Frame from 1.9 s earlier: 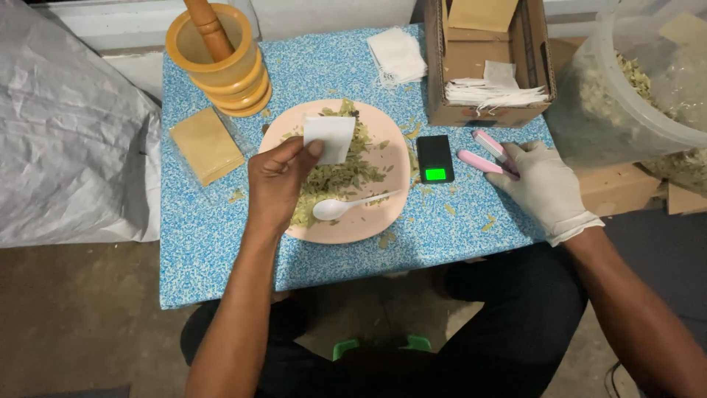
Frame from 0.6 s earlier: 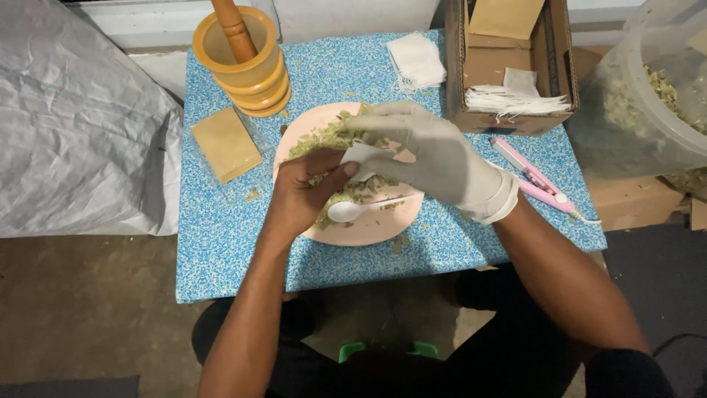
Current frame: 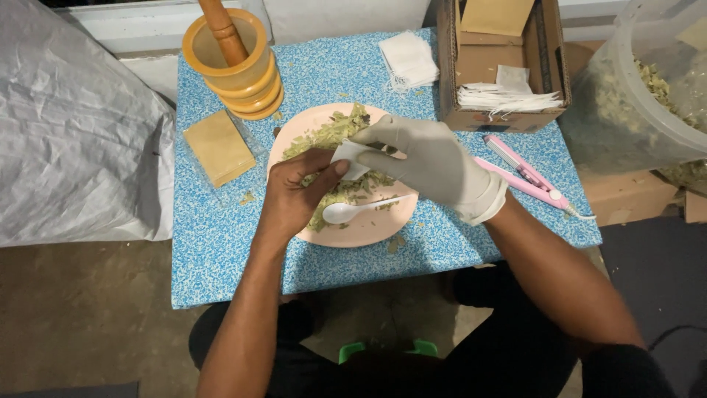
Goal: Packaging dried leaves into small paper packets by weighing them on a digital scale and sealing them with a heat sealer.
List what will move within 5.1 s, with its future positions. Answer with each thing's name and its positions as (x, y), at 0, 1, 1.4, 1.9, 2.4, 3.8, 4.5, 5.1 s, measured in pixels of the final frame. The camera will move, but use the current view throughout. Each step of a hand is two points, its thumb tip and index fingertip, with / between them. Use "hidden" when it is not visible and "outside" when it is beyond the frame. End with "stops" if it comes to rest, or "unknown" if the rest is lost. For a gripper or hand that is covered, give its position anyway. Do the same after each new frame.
filled white paper packet: (353, 160) (491, 32) (505, 52) (512, 79) (508, 78) (500, 83) stops
white plastic spoon: (357, 209) (357, 209) (357, 209) (357, 209) (357, 209) (354, 210) (385, 154) (370, 172)
pile of dried green leaves: (328, 138) (328, 138) (328, 138) (328, 138) (328, 138) (328, 138) (328, 138) (309, 178)
left hand: (347, 164)/(353, 159) (316, 147)/(329, 138) (316, 147)/(327, 139) (312, 146)/(324, 138) (310, 145)/(321, 139) (250, 173)/(258, 162) (258, 187)/(265, 183) (267, 204)/(270, 200)
right hand: (357, 159)/(350, 146) (513, 18)/(515, 42) (523, 39)/(514, 30) (506, 83)/(519, 64) (509, 66)/(524, 88) (375, 205)/(396, 196) (421, 157)/(421, 148) (384, 171)/(384, 164)

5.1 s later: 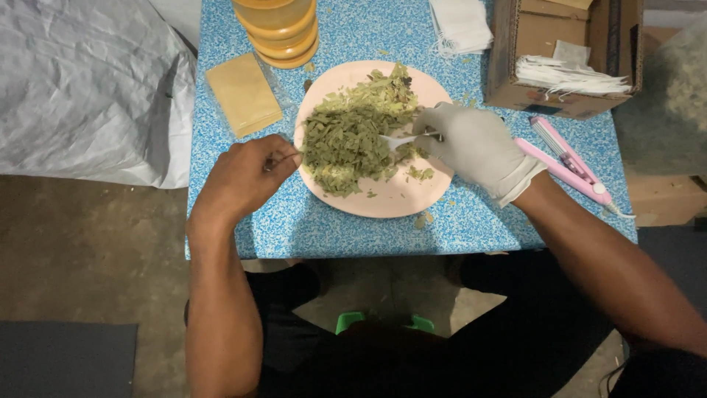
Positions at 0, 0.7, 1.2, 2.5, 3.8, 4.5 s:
white plastic spoon: (407, 139) (414, 129) (439, 169) (437, 139) (470, 145) (403, 140)
left hand: (296, 160)/(297, 157) (299, 161)/(295, 165) (302, 160)/(295, 165) (300, 164)/(297, 165) (300, 163)/(294, 173) (299, 165)/(298, 167)
right hand: (420, 140)/(420, 133) (436, 122)/(441, 118) (459, 159)/(454, 155) (465, 131)/(466, 131) (495, 128)/(496, 132) (431, 129)/(431, 126)

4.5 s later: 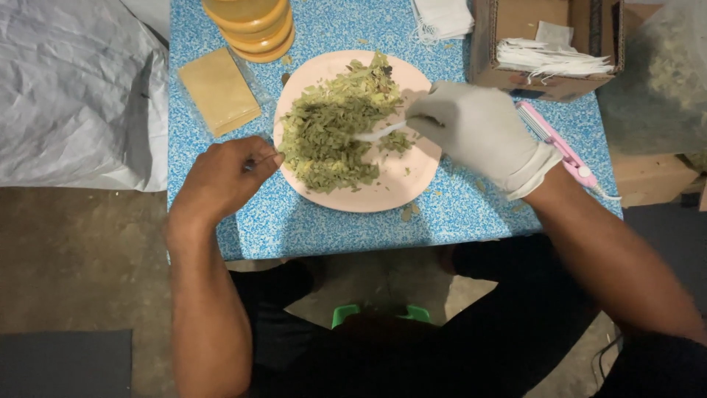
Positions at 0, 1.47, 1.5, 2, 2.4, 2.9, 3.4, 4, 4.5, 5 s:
white plastic spoon: (382, 133) (331, 186) (330, 187) (386, 156) (373, 189) (403, 144) (415, 136) (408, 127) (423, 119) (435, 126)
right hand: (413, 119)/(413, 116) (355, 184)/(350, 176) (352, 185)/(347, 177) (409, 158)/(409, 151) (401, 185)/(391, 178) (439, 142)/(430, 138) (443, 141)/(435, 135) (431, 128)/(424, 120) (453, 121)/(442, 118) (465, 127)/(453, 126)

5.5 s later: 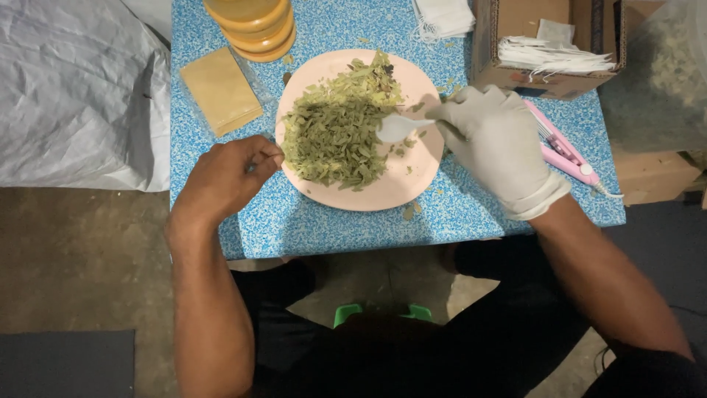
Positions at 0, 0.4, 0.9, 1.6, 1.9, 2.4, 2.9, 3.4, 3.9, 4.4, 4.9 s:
white plastic spoon: (413, 124) (401, 163) (393, 137) (410, 164) (390, 156) (394, 143) (402, 135) (365, 104) (365, 136) (415, 117) (414, 127)
left hand: (277, 162)/(283, 157) (279, 160)/(281, 153) (279, 161)/(282, 154) (278, 161)/(282, 155) (278, 161)/(281, 155) (279, 161)/(282, 157) (278, 163)/(282, 156) (276, 166)/(281, 158) (274, 165)/(275, 146) (277, 172)/(271, 124) (280, 180)/(273, 128)
right hand: (440, 121)/(433, 119) (426, 155)/(419, 156) (421, 135)/(411, 125) (438, 157)/(427, 160) (411, 155)/(408, 145) (418, 142)/(414, 133) (432, 133)/(421, 125) (395, 105)/(383, 105) (388, 131)/(380, 129) (444, 117)/(438, 115) (445, 130)/(438, 123)

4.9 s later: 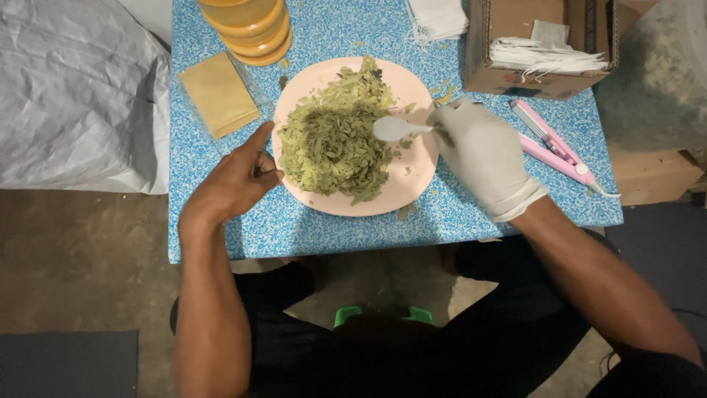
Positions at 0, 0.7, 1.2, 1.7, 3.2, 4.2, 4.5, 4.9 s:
white plastic spoon: (409, 128) (389, 145) (399, 134) (376, 171) (389, 140) stops
pile of dried green leaves: (335, 139) (333, 138) (331, 138) (336, 136) (332, 140) (319, 130) (321, 129) (325, 136)
left hand: (276, 181)/(270, 130) (277, 183)/(285, 140) (274, 183)/(285, 140) (276, 181)/(287, 141) (268, 175)/(279, 147) (269, 173)/(276, 153) stops
right hand: (439, 131)/(432, 124) (408, 141)/(406, 135) (433, 119)/(444, 133) (400, 164)/(401, 157) (412, 155)/(415, 146) (334, 172)/(334, 172) (331, 176)/(336, 176) (345, 158)/(343, 156)

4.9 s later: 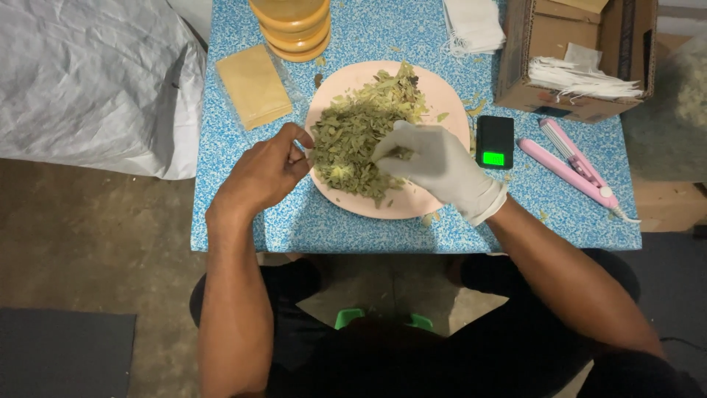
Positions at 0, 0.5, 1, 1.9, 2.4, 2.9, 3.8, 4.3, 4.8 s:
empty white paper packet: hidden hidden hidden hidden hidden (469, 14) outside (396, 116) (386, 145)
pile of dried green leaves: (358, 137) (378, 130) stops
left hand: (304, 169)/(310, 151) (312, 160)/(311, 152) (312, 159)/(309, 158) (314, 157)/(311, 157) (306, 152)/(306, 161) (311, 152)/(305, 159) (312, 118)/(304, 122) (398, 133)/(381, 75) (398, 140)/(389, 119)
right hand: (379, 161)/(376, 158) (421, 82)/(423, 84) (416, 73)/(418, 78) (422, 74)/(428, 84) outside (483, 24)/(486, 34) outside (428, 113)/(424, 128) (413, 129)/(408, 134)

